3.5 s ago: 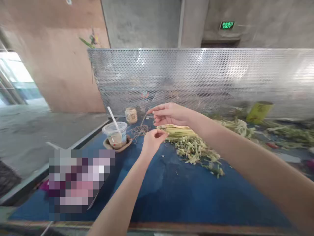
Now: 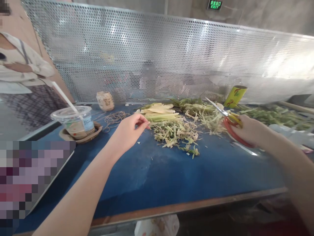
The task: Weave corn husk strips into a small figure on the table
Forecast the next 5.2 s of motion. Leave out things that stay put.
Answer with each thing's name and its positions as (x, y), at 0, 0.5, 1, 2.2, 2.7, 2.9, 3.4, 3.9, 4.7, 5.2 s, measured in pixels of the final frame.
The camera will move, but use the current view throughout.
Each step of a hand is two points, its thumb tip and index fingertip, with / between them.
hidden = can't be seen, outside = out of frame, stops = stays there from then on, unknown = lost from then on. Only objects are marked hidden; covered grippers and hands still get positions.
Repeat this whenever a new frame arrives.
scissors with red and yellow handles: hidden hidden hidden (185, 135) (185, 134) (184, 134) (187, 136) (185, 144) (190, 146) (192, 141)
length of brown twine: (153, 128) (155, 126) (155, 125) (151, 139) (148, 135) (147, 135) (142, 125) (151, 126) (155, 131) (153, 134)
left hand: (149, 124)/(149, 127) (151, 126)/(150, 127) (150, 123)/(149, 122) (148, 139)/(148, 121) (146, 141)/(148, 119) (145, 142)/(147, 121) (140, 125)/(140, 126) (149, 125)/(147, 127) (155, 134)/(158, 125) (157, 132)/(161, 133)

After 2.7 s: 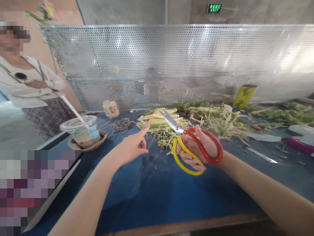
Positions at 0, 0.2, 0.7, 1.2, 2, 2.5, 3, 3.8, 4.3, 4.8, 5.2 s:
scissors with red and yellow handles: (189, 142) (188, 141) (191, 143) (190, 152) (195, 155) (197, 149) (198, 149) (197, 151) (194, 148) (191, 155) (190, 158)
length of brown twine: (151, 142) (150, 143) (144, 133) (153, 133) (157, 139) (154, 142) (155, 141) (153, 144) (150, 150) (141, 139) (149, 134)
left hand: (148, 149)/(151, 126) (147, 150)/(150, 128) (142, 133)/(142, 134) (150, 133)/(149, 134) (157, 142)/(160, 132) (158, 140)/(163, 140) (159, 141)/(163, 132) (158, 137)/(162, 141) (159, 142)/(163, 144) (148, 125)/(149, 122) (151, 127)/(150, 125)
right hand: (192, 124)/(182, 146) (190, 122)/(180, 147) (193, 124)/(184, 152) (189, 129)/(183, 166) (199, 129)/(199, 176) (204, 124)/(193, 164) (207, 126)/(197, 167) (209, 125)/(199, 172) (201, 126)/(191, 162) (195, 133)/(187, 169) (189, 139)/(187, 173)

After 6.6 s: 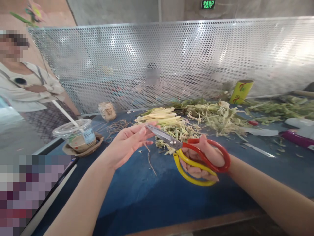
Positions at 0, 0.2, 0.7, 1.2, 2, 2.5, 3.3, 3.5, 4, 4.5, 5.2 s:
scissors with red and yellow handles: (190, 152) (190, 153) (192, 150) (192, 150) (190, 152) (191, 153) (201, 133) (205, 129) (212, 124) (217, 123) (220, 118)
length of brown twine: (147, 136) (148, 134) (152, 132) (156, 135) (156, 137) (157, 140) (150, 160) (150, 161) (150, 160) stops
left hand: (146, 128)/(156, 123) (148, 130)/(158, 127) (150, 130)/(159, 119) (156, 136)/(164, 123) (159, 140)/(168, 127) (164, 146)/(174, 135) (146, 160)/(151, 161) (145, 159)/(146, 161) (164, 152)/(169, 141) (149, 145)/(152, 129) (146, 150)/(153, 144)
right hand: (198, 130)/(188, 166) (201, 130)/(189, 168) (204, 127)/(189, 166) (203, 126)/(189, 167) (199, 127)/(185, 165) (196, 128)/(186, 166) (210, 113)/(193, 143) (215, 109)/(195, 137) (225, 103)/(201, 131) (224, 101)/(204, 129) (206, 114)/(215, 122)

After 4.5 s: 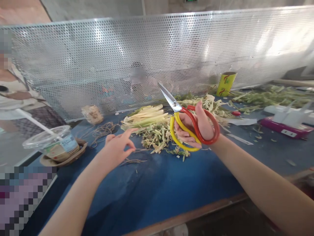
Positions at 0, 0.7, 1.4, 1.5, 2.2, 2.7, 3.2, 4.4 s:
scissors with red and yellow handles: (187, 121) (197, 114) (208, 122) (210, 123) (217, 128) (227, 130) stops
long pale green corn husk: hidden hidden hidden hidden (149, 100) (153, 122) (170, 107) (176, 109)
left hand: (132, 147)/(136, 131) (130, 153)/(138, 145) (128, 139)/(128, 124) (133, 131)/(133, 122) (142, 106)/(143, 107) (152, 134)/(150, 132) (138, 144)/(141, 134) unknown
right hand: (198, 97)/(180, 127) (187, 111)/(196, 118) unknown

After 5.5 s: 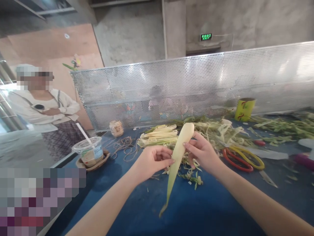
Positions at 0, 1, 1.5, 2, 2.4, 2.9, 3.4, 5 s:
long pale green corn husk: (178, 154) (181, 186) (188, 189) (191, 195) (193, 195) (190, 189) (185, 177) (193, 146)
left hand: (177, 162)/(176, 156) (171, 154)/(175, 158) (177, 164)/(176, 167) (176, 162)/(173, 169) (177, 165)/(173, 175) (179, 166)/(171, 167) (171, 161)/(166, 167) (146, 162)/(144, 159)
right hand: (184, 144)/(183, 138) (173, 161)/(169, 151) (174, 158)/(178, 160) (174, 162)/(178, 167) (175, 164)/(179, 167) (174, 155)/(179, 162) (181, 144)/(185, 150) (213, 122)/(215, 129)

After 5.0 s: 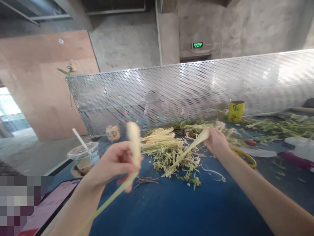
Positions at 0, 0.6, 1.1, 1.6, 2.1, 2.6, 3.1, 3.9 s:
long pale green corn husk: (190, 148) (191, 187) (186, 195) (189, 201) (191, 203) (187, 207) (195, 204) (187, 197)
narrow corn husk strip: (132, 176) (143, 188) (154, 206) (155, 207) (155, 211) stops
left hand: (146, 164)/(144, 162) (153, 171)/(149, 165) (175, 168)/(175, 167) (177, 177)/(171, 174) (176, 173)/(170, 175) (178, 177)/(173, 181) (177, 173)/(173, 179) (177, 169)/(171, 173)
right hand: (208, 124)/(210, 130) (172, 156)/(173, 161) (170, 164)/(174, 171) (173, 170)/(177, 176) (175, 172)/(180, 177) (176, 176)/(180, 181) (180, 171)/(182, 175) (175, 165)/(180, 171)

